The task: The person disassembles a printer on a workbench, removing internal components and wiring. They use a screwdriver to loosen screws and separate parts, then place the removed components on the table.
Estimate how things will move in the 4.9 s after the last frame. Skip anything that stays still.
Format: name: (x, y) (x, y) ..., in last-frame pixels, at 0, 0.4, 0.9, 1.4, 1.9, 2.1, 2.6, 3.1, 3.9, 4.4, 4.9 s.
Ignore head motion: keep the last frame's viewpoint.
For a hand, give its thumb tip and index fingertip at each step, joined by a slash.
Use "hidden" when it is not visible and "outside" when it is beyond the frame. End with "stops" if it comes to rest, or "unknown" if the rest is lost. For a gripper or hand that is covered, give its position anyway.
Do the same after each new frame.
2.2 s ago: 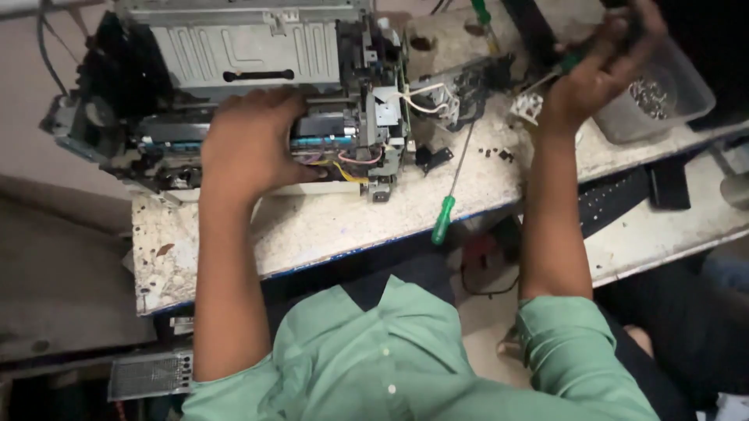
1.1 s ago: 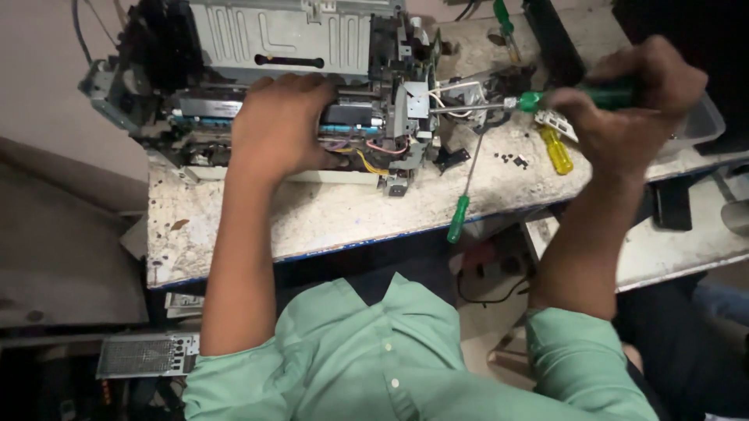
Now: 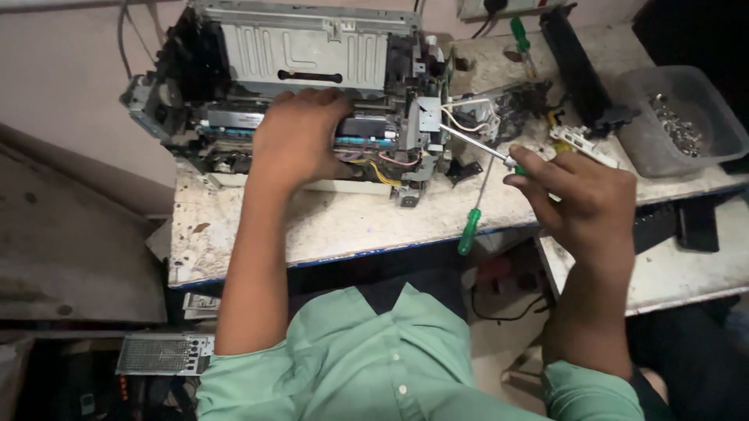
large green-handled screwdriver: (517, 166) (514, 169) (509, 171) (494, 181) (629, 170) (564, 154) (557, 172) stops
white wires with connectors: (466, 115) (466, 115) (466, 115) (466, 115) (466, 115) (466, 115) (466, 115) (450, 122) (459, 127) (466, 108) (463, 117)
right hand: (509, 180)/(515, 149) (502, 179)/(511, 152) (498, 178)/(511, 151) (483, 181)/(494, 157) (612, 182)/(642, 181) (555, 166)/(571, 154) (463, 122)/(451, 115) (469, 119)/(449, 115) (445, 114)/(441, 103) (484, 104)/(487, 98) (458, 128)/(459, 119)

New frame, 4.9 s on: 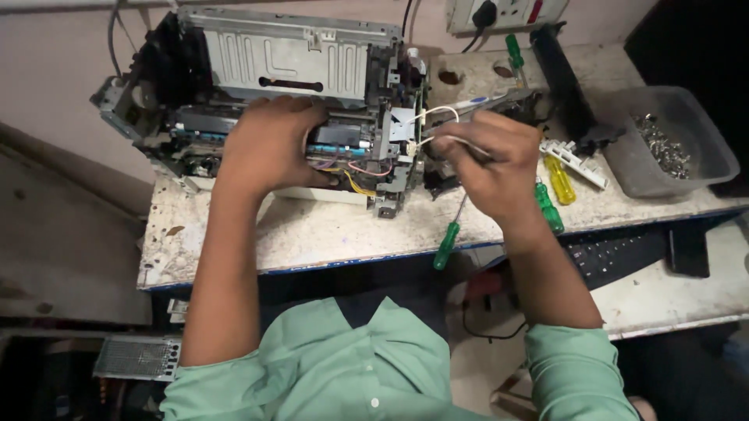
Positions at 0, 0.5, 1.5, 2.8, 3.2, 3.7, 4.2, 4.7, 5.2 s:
white wires with connectors: (438, 129) (441, 131) (432, 157) (404, 167) (402, 157) (408, 154) (416, 153) (401, 145) (418, 161)
left hand: (323, 184)/(320, 123) (321, 181)/(319, 120) (408, 153)/(395, 126) (349, 147)/(360, 127) (334, 154)/(364, 122) (386, 202)/(365, 178) (390, 190)/(379, 177) (367, 176)/(364, 168) (408, 197)/(404, 182)
right hand: (436, 139)/(437, 131) (463, 137)/(464, 138) (426, 157)/(430, 110) (416, 147)/(407, 113) (423, 137)/(414, 124) (424, 138)/(417, 117) (413, 169)/(408, 117) (409, 151)/(409, 122) (419, 194)/(401, 132)

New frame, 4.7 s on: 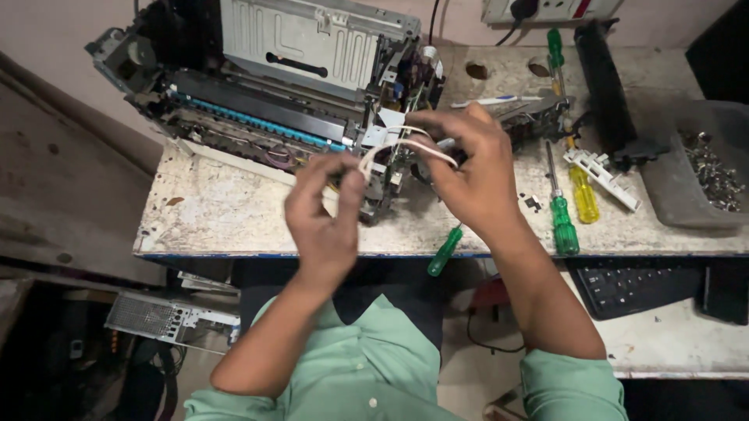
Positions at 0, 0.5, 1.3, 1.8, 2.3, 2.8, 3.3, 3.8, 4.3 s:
white wires with connectors: (400, 141) (418, 161) (430, 152) (416, 167) (419, 153) (420, 151) (414, 149) (414, 149) (395, 163)
left hand: (357, 172)/(357, 163) (403, 199)/(399, 182) (392, 205)/(358, 149) (380, 168)/(367, 120) (372, 149)/(367, 117) (375, 145)/(372, 116) (357, 157)/(356, 127) (355, 164)/(346, 129) (371, 164)/(318, 129)
right hand: (410, 149)/(413, 117) (417, 197)/(401, 128) (439, 191)/(454, 169) (433, 236)/(417, 195) (408, 208)/(414, 192) (426, 204)/(436, 183) (528, 170)/(508, 149) (530, 171)/(512, 151) (410, 187)/(399, 161)

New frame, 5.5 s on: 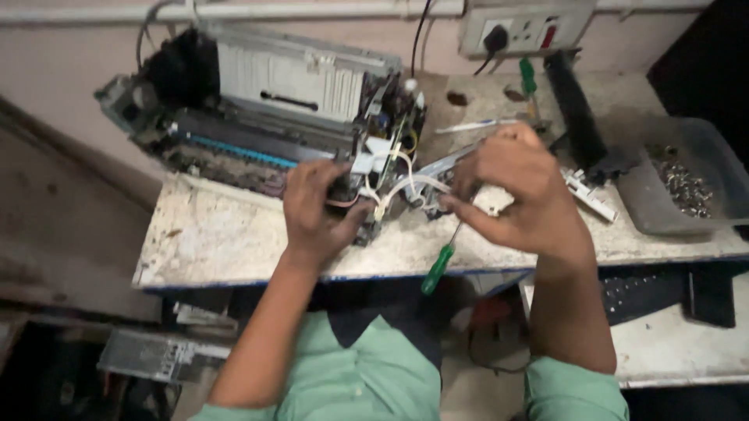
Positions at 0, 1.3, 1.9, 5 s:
white wires with connectors: (412, 178) (400, 199) (394, 198) (394, 198)
left hand: (377, 205)/(345, 167) (365, 200)/(338, 176) (385, 215)/(341, 170) (389, 219)/(344, 163)
right hand: (445, 203)/(472, 197) (391, 193)/(374, 152) (436, 165)/(432, 126) (241, 65)/(226, 47)

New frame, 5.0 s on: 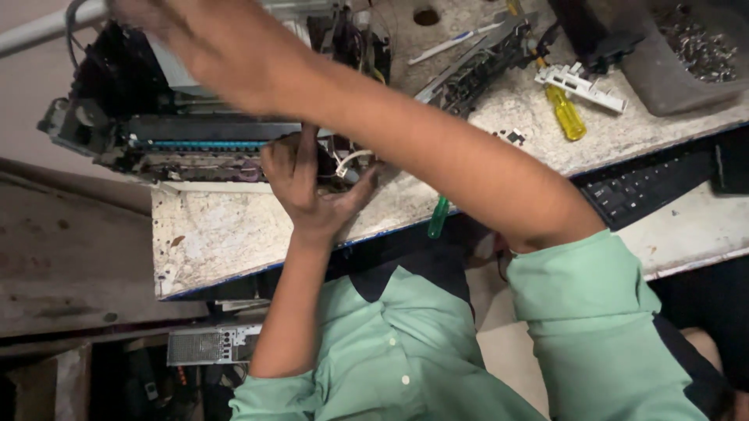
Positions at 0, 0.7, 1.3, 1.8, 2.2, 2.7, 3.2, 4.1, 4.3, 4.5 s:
large green-handled screwdriver: hidden (377, 217) (337, 218) (327, 218) (317, 217) (323, 229) (341, 219) (321, 197) (330, 237) (339, 232)
left hand: (378, 167)/(312, 121) (387, 162)/(314, 109) (390, 165)/(314, 113) (391, 174)/(311, 114) (390, 178)/(300, 114) (386, 182)/(298, 120) (386, 180)/(300, 121) (387, 184)/(304, 124) (388, 178)/(303, 118) (386, 176)/(303, 118)
right hand: (152, 39)/(131, 23) (390, 327)/(406, 300) (326, 325)/(337, 292) (294, 319)/(308, 288) (269, 306)/(287, 284) (284, 320)/(297, 295) (317, 316)/(335, 294) (255, 287)/(280, 265) (293, 329)/(304, 306) (311, 323)/(322, 303)

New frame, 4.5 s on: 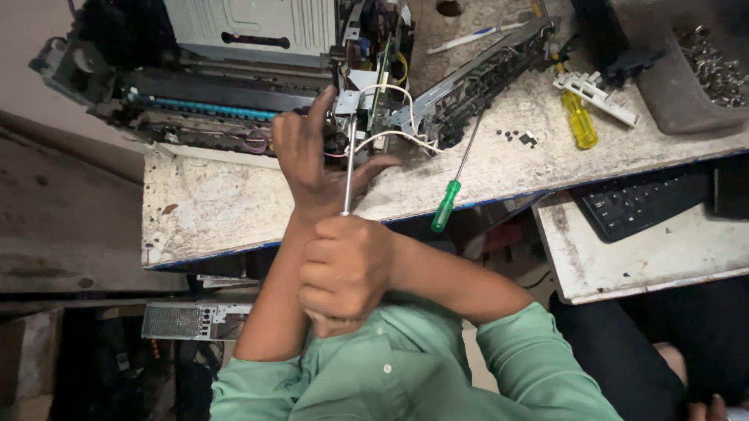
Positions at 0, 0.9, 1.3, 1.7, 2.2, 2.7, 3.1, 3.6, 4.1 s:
large green-handled screwdriver: (346, 216) (366, 194) (357, 193) (367, 191) (367, 192) (338, 194) (474, 237) (422, 80) (412, 79)
left hand: (404, 163)/(327, 91) (401, 160)/(331, 89) (402, 159)/(330, 88) (402, 159)/(331, 89) (401, 157)/(331, 87) (395, 152)/(328, 88) (398, 155)/(332, 89) (402, 154)/(332, 87) (375, 145)/(344, 137)
right hand: (312, 308)/(327, 288) (339, 288)/(358, 268) (327, 280)/(343, 257) (351, 281)/(362, 256) (357, 290)/(367, 264) (296, 269)/(307, 255) (422, 243)/(435, 212) (392, 89)/(381, 66) (414, 84)/(369, 56)

